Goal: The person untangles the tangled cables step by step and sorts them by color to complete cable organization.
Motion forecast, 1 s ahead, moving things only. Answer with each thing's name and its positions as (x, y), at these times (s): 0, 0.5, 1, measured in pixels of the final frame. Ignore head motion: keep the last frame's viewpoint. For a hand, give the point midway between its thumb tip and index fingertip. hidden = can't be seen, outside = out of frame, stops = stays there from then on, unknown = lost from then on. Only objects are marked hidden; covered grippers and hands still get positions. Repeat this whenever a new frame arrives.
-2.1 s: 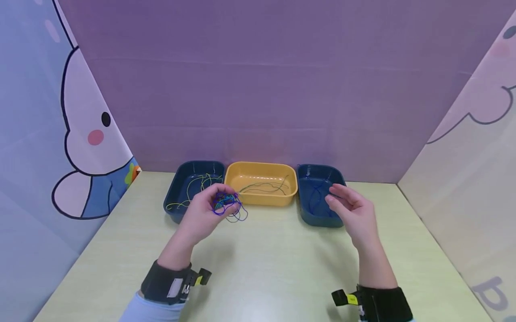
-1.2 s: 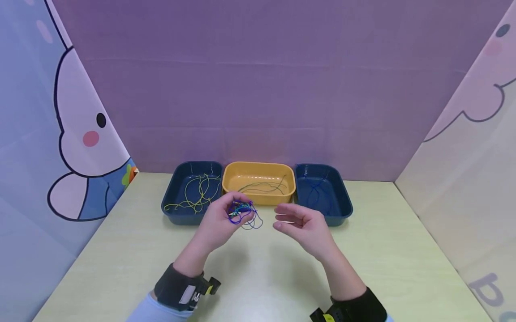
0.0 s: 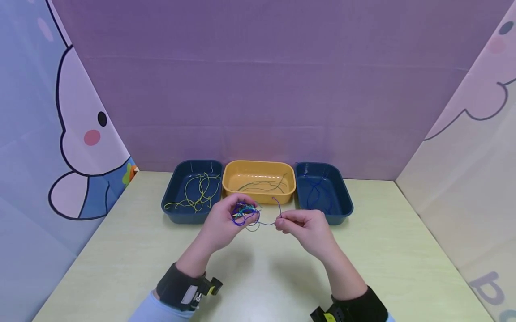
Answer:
tangled bundle of blue and green cables: (246, 215) (241, 213) (231, 207)
thin blue cable: (270, 224) (273, 216) (273, 211)
left hand: (253, 207) (248, 204) (237, 197)
right hand: (273, 218) (285, 210) (301, 203)

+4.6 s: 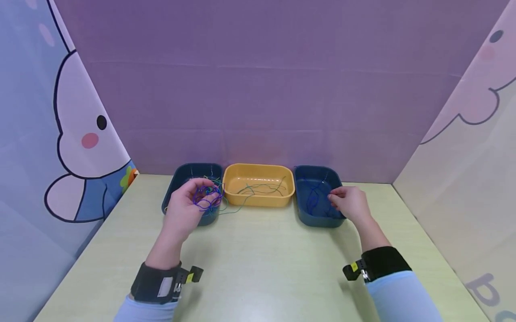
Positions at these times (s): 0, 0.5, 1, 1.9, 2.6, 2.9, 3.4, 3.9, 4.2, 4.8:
tangled bundle of blue and green cables: (207, 198) (208, 198) (210, 197) (226, 204) (239, 213) (240, 213) (231, 208) (222, 201) (217, 198) (197, 190)
thin green cable: (236, 211) (237, 211) (239, 211) (250, 220) (259, 231) (261, 231) (266, 218) (268, 210) (266, 208) (268, 197)
left hand: (216, 188) (217, 187) (218, 187) (233, 195) (246, 204) (246, 204) (238, 197) (227, 191) (223, 189) (203, 180)
right hand: (323, 193) (324, 179) (327, 186) (294, 203) (276, 215) (279, 215) (291, 210) (297, 208) (299, 207) (316, 200)

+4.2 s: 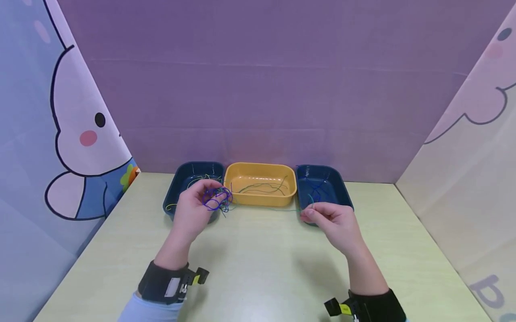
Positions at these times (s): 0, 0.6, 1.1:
tangled bundle of blue and green cables: (218, 199) (197, 191) (193, 191)
thin green cable: (267, 209) (269, 198) (297, 196)
left hand: (223, 189) (203, 181) (200, 180)
right hand: (300, 209) (318, 202) (328, 197)

